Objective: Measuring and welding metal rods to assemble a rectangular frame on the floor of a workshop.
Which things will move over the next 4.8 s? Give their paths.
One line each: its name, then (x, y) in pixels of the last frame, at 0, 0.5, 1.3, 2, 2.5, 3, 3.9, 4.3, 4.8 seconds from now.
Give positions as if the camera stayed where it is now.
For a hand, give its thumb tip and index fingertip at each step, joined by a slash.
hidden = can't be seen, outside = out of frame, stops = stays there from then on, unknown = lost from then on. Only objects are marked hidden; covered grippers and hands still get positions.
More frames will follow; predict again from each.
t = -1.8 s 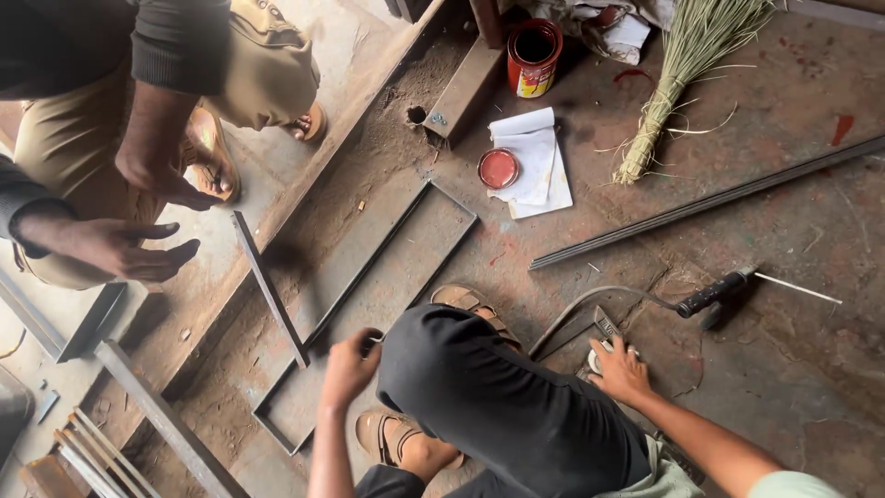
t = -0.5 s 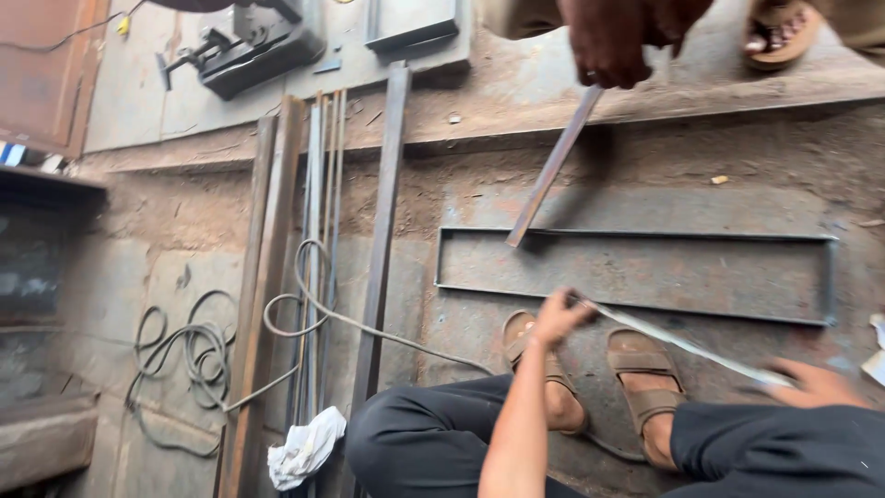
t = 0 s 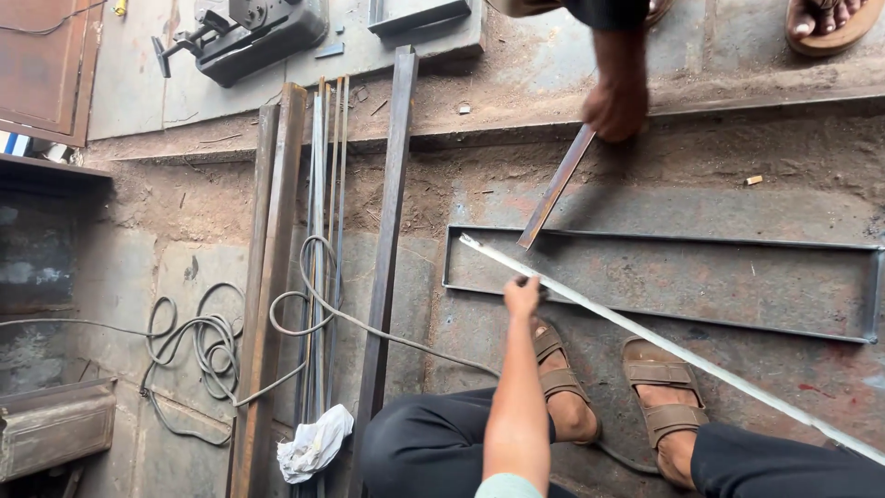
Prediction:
tape measure: (864, 451) outside outside outside outside outside outside outside (730, 386)
left hand: (535, 273)/(531, 276) (551, 277)/(546, 283) (556, 277)/(558, 285) (553, 278)/(555, 287) (566, 299)/(565, 305) (541, 309)/(543, 314) (528, 308)/(533, 315) (533, 312)/(538, 320) (598, 343)/(597, 347)

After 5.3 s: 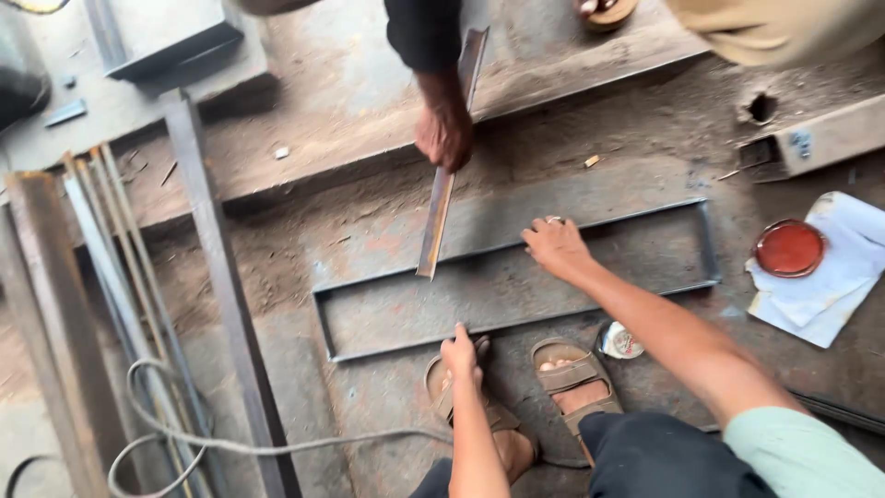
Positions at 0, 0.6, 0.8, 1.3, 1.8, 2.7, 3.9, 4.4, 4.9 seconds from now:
rectangular metal frame: (519, 284) (504, 316) (490, 389) outside outside outside (777, 385) (502, 471) (528, 333)
left hand: (459, 322)/(469, 330) (442, 341)/(448, 341) (402, 355)/(406, 351) (459, 467)/(454, 443) (676, 446)/(661, 436) (657, 435)/(628, 416) (601, 365)/(592, 367) (472, 422)/(479, 410) (480, 335)/(492, 333)
right hand: (530, 252)/(532, 239) (525, 260)/(516, 245) (515, 279)/(494, 259) (566, 293)/(581, 303) (635, 273)/(626, 294) (632, 271)/(625, 298) (601, 254)/(594, 278) (594, 271)/(610, 256) (532, 261)/(538, 246)

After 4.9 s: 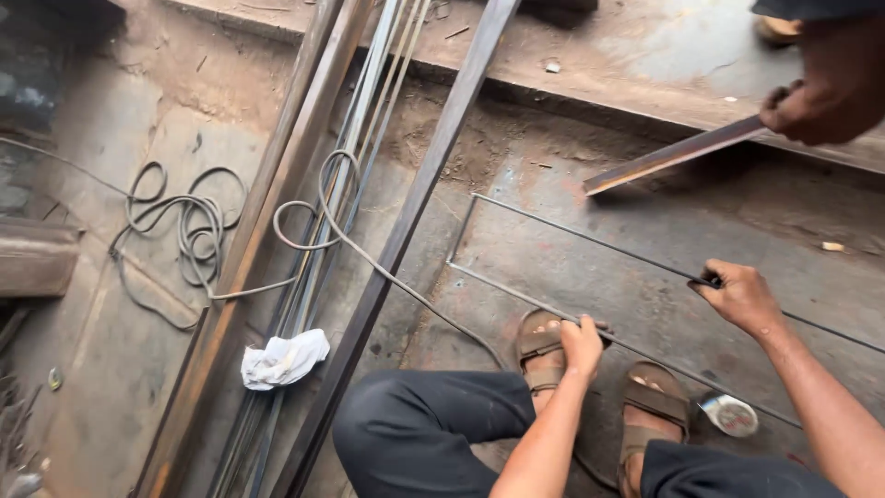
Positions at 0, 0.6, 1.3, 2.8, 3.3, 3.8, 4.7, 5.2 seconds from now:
tape measure: (730, 415) (730, 415) (782, 411) (791, 406) outside outside outside outside
rectangular metal frame: (664, 311) (683, 280) (757, 318) stops
left hand: (587, 313)/(596, 321) (591, 302)/(600, 323) (665, 353)/(648, 363) (750, 409)/(738, 397) (573, 249)/(559, 252) (555, 269)/(543, 272) (563, 260)/(559, 267) (545, 295)/(537, 292)
right hand: (691, 282)/(706, 275) (689, 270)/(700, 264) (740, 425)/(798, 411) (760, 404)/(778, 376) (799, 431)/(825, 409) outside outside outside

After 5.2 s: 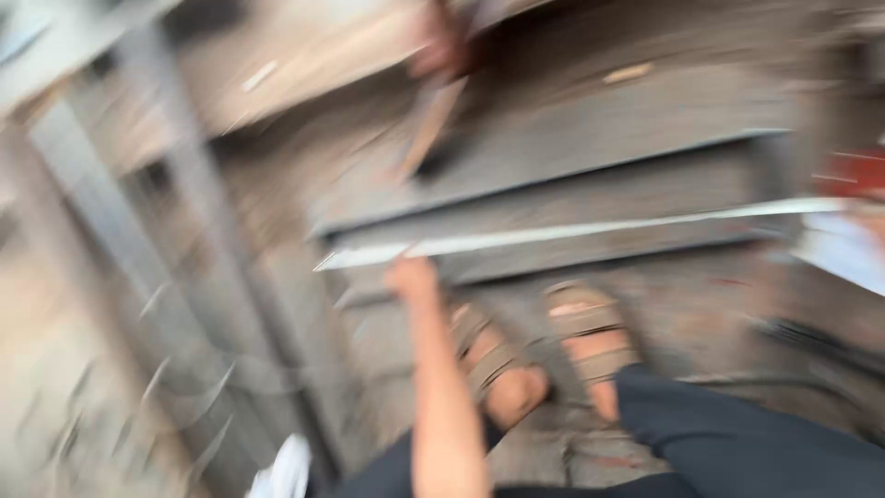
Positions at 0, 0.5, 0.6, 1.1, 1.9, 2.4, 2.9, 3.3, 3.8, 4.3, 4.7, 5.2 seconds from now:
tape measure: (857, 208) (824, 94) (829, 117) (844, 137) (850, 146) (858, 156) (683, 332) (655, 331) hidden hidden hidden hidden
rectangular metal frame: (553, 224) (553, 224) (553, 224) (553, 224) (553, 224) (553, 224) (553, 224) (553, 224) (553, 224) (527, 232) (509, 243) (501, 241)
welding electrode holder with cable: outside outside outside outside outside outside outside outside outside outside (769, 319) (714, 266)
left hand: (418, 255)/(411, 256) (431, 253)/(429, 255) (404, 282)/(406, 281) (384, 288)/(397, 291) (388, 295)/(402, 298) (396, 298)/(409, 300) (617, 336)/(614, 327) (503, 305)/(500, 287) (479, 265)/(475, 255) (505, 210)/(506, 201) (494, 195)/(497, 200) (501, 194)/(504, 199)

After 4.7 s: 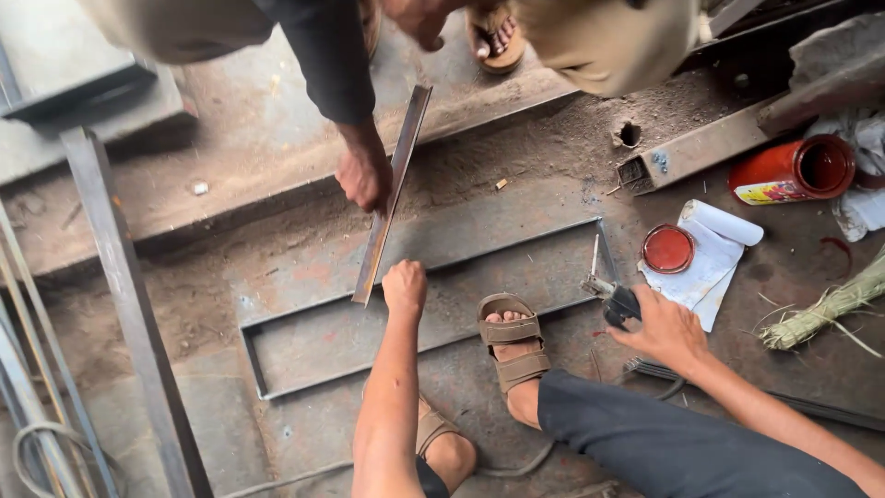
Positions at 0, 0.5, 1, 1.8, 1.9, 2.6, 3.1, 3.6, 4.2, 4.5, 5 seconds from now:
rectangular metal frame: (429, 310) (410, 311) stops
welding electrode holder with cable: (617, 302) (617, 285) (613, 282) (617, 282) (616, 280) (604, 270) (643, 261) (637, 250) (619, 252) (608, 249) (606, 249)
right hand: (610, 329)/(636, 292) (612, 312)/(626, 282) (606, 307)/(621, 276) (613, 303)/(622, 273) (612, 303)/(620, 271) (600, 298)/(613, 267) (614, 299)/(639, 248) (623, 287)/(630, 242) (605, 281)/(624, 254) (597, 279)/(606, 254) (600, 278)/(611, 254)

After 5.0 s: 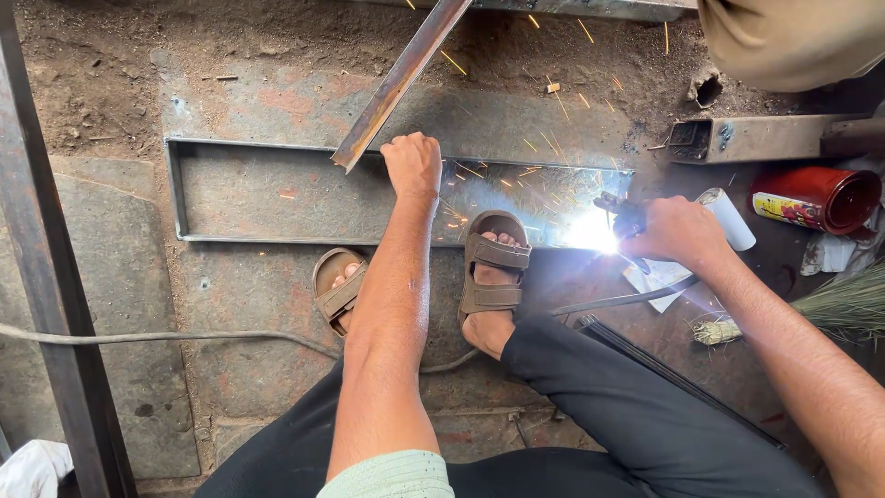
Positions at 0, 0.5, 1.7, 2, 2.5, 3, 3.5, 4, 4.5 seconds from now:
welding electrode holder with cable: (628, 219) (666, 209) (421, 213) (349, 419) (371, 249) (277, 193) (251, 176) stops
left hand: (424, 150)/(422, 153) (424, 147)/(422, 150) outside outside (359, 85)/(366, 77) (411, 78)/(409, 87) (413, 80)/(411, 92) (413, 86)/(416, 95) (411, 88)/(413, 95)
right hand: (626, 247)/(643, 227) (639, 250)/(671, 222) (366, 306)/(425, 178) (302, 481)/(328, 351) (368, 222)/(377, 218) (256, 169)/(282, 161) (220, 176)/(258, 165) (218, 175)/(249, 166) (222, 163)/(239, 159)

